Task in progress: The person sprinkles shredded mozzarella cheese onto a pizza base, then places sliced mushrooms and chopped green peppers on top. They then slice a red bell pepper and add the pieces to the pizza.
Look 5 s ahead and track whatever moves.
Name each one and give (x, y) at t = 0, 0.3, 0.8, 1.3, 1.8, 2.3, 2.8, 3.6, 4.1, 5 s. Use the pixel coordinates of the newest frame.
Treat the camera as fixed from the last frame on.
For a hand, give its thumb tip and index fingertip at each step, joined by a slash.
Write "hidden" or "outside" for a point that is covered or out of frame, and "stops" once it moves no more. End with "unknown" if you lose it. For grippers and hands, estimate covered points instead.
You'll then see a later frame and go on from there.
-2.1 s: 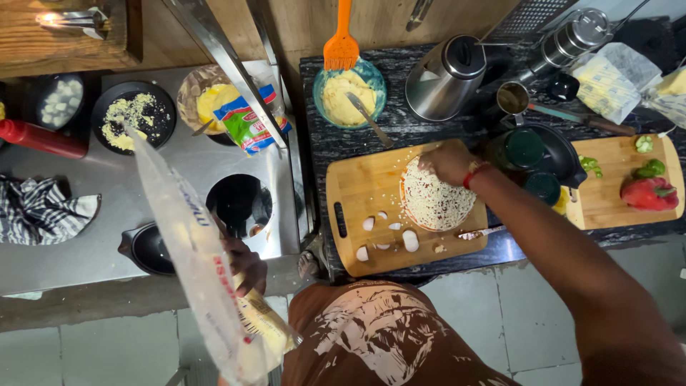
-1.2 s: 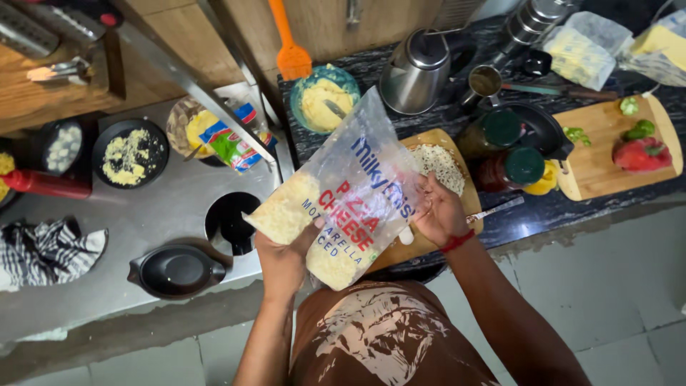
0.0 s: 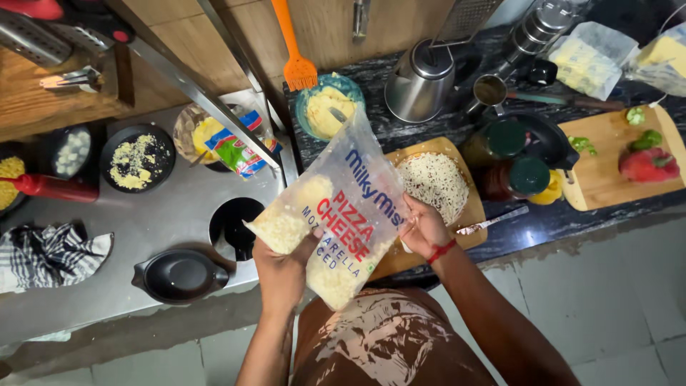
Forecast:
Milky Mist pizza cheese bag: (338, 212) (335, 212) (320, 211) (265, 223) (258, 222) (236, 245) (216, 267) (257, 265) (321, 214) outside
left hand: (320, 228)/(307, 209) (316, 231)/(298, 209) (278, 236)/(271, 216) (249, 253)/(263, 223) (242, 259)/(262, 224) (211, 266)/(240, 251) (223, 241)/(243, 213) (241, 257)/(275, 224) (276, 241)/(296, 224) (294, 278)/(318, 263)
right hand: (408, 192)/(402, 190) (409, 193)/(398, 188) (419, 187)/(409, 188) (447, 210)/(447, 204) (430, 187)/(421, 185) (440, 165)/(433, 163) (442, 160)/(424, 156) (448, 182)/(440, 164) (369, 238)/(370, 235) outside

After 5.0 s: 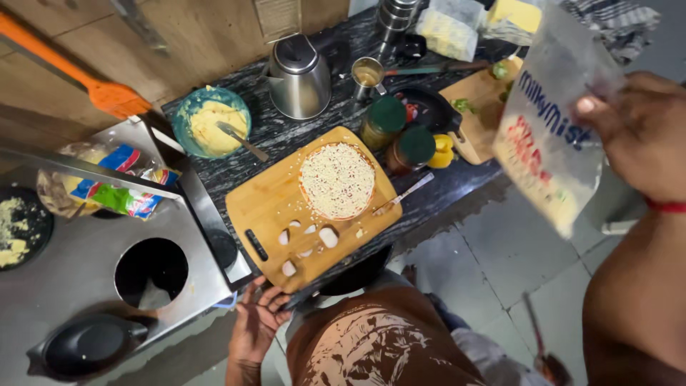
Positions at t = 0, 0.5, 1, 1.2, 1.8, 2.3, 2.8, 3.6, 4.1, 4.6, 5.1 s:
Milky Mist pizza cheese bag: (552, 123) outside outside (429, 2) (411, 32) stops
left hand: (236, 303)/(262, 278) (282, 326)/(295, 307) (297, 326)/(303, 315) (297, 308)/(298, 301) (280, 287)/(282, 280) (275, 288)/(278, 281) (277, 288)/(281, 281) (275, 292)/(277, 285) (270, 298)/(271, 289) (260, 301)/(263, 293) (267, 299)/(269, 292)
right hand: (584, 107)/(589, 112) outside (513, 47)/(517, 33) (434, 177)/(433, 167) (379, 223)/(369, 218) (389, 161)/(384, 163) (376, 171)/(374, 174) (374, 177)/(374, 169) (379, 170)/(373, 164) (375, 177)/(367, 176) (371, 167)/(369, 167)

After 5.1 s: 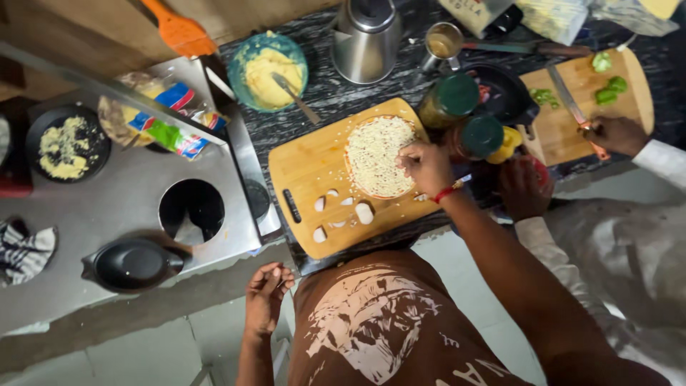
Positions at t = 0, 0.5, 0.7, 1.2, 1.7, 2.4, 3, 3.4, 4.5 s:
small pale vegetable slice: (347, 200) (347, 200) (347, 200) (347, 200) (347, 200) (350, 198) (355, 235) (368, 238) (401, 182)
left hand: (276, 271)/(279, 265) (278, 277)/(280, 271) (277, 278)/(278, 270) (308, 260)/(300, 250) (310, 253)/(299, 244) (303, 250)/(300, 244) (355, 239)/(354, 222) (363, 243)/(356, 215) (296, 245)/(285, 233)
right hand: (401, 160)/(400, 159) (395, 144)/(394, 143) (411, 130)/(410, 125) (410, 181)/(397, 171) (402, 237)/(402, 230) (354, 200)/(351, 198) (369, 234)/(361, 226) (378, 240)/(372, 228) (400, 195)/(395, 179)

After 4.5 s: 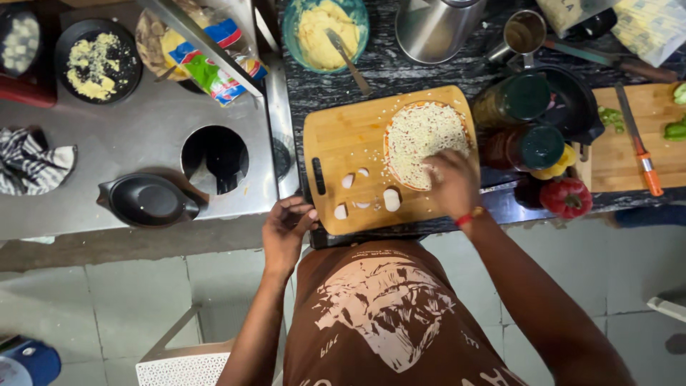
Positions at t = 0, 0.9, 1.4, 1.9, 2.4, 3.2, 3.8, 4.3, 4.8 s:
small curved pale vegetable piece: (363, 172) (376, 214) (376, 216) (375, 222) (372, 219) (372, 216) (374, 209) (363, 214) (379, 202)
left hand: (313, 214)/(302, 201) (370, 213)/(374, 204) (369, 215)/(371, 206) (371, 222)/(373, 214) (371, 223)/(366, 216) (364, 222)/(366, 213) (366, 212)/(371, 197) (357, 216)/(360, 205) (368, 205)/(371, 194)
right hand: (425, 182)/(423, 165) (384, 220)/(378, 209) (385, 221)/(378, 207) (377, 226)/(379, 215) (377, 223)/(376, 209) (376, 219)/(371, 210) (382, 212)/(380, 202) (439, 141)/(440, 130) (388, 204)/(383, 187)

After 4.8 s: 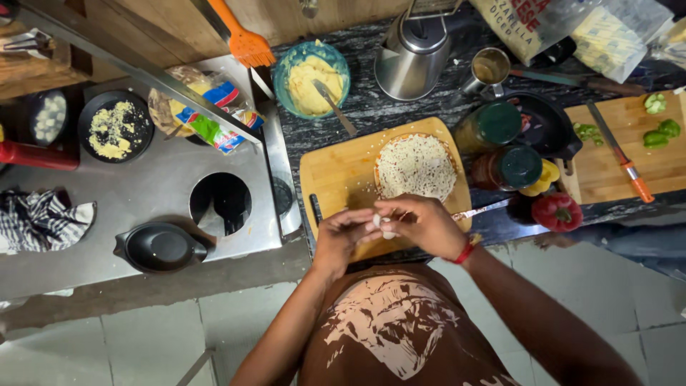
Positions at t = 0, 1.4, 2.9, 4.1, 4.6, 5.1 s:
small curved pale vegetable piece: (377, 221) (383, 217) (358, 229) hidden hidden hidden
left hand: (369, 224)/(371, 214) (379, 216)/(384, 209) (352, 231)/(352, 225) (306, 239)/(304, 237) (329, 222)/(327, 219) (327, 223)/(326, 221)
right hand: (387, 222)/(381, 206) (394, 215)/(390, 199) (416, 169)/(414, 172) (367, 227)/(364, 216) (363, 233)/(355, 219) (360, 239)/(354, 222)

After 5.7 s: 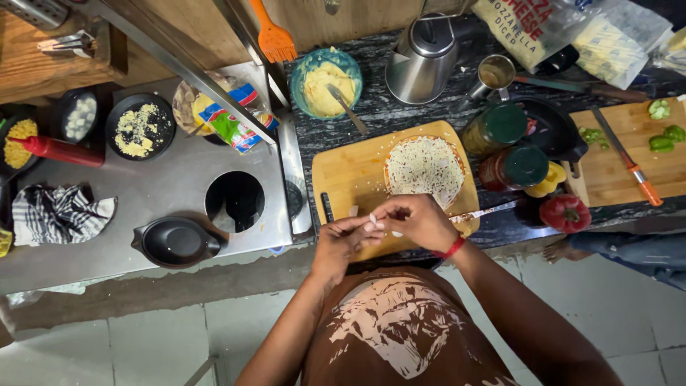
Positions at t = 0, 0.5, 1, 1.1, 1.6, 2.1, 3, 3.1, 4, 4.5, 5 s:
thin pale vegetable sliver: (373, 220) (384, 227) (383, 228) (383, 231) (353, 233) (380, 231) (366, 237) (359, 231) (373, 225) (368, 228) (356, 218)
left hand: (369, 226)/(376, 220) (377, 233)/(385, 226) (380, 233)/(387, 227) (379, 235)/(382, 226) (351, 236)/(354, 231) (371, 234)/(376, 232) (360, 239)/(364, 237) (353, 235)/(358, 233) (367, 225)/(374, 225) (361, 229)/(368, 230) (356, 222)/(362, 227)
right hand: (380, 223)/(376, 213) (389, 233)/(389, 222) (394, 242)/(392, 234) (390, 245)/(387, 240) (425, 207)/(425, 204) (390, 236)/(384, 219) (385, 248)/(379, 245) (399, 218)/(392, 217) (381, 225)/(381, 215) (381, 237)/(377, 233) (412, 149)/(416, 149)

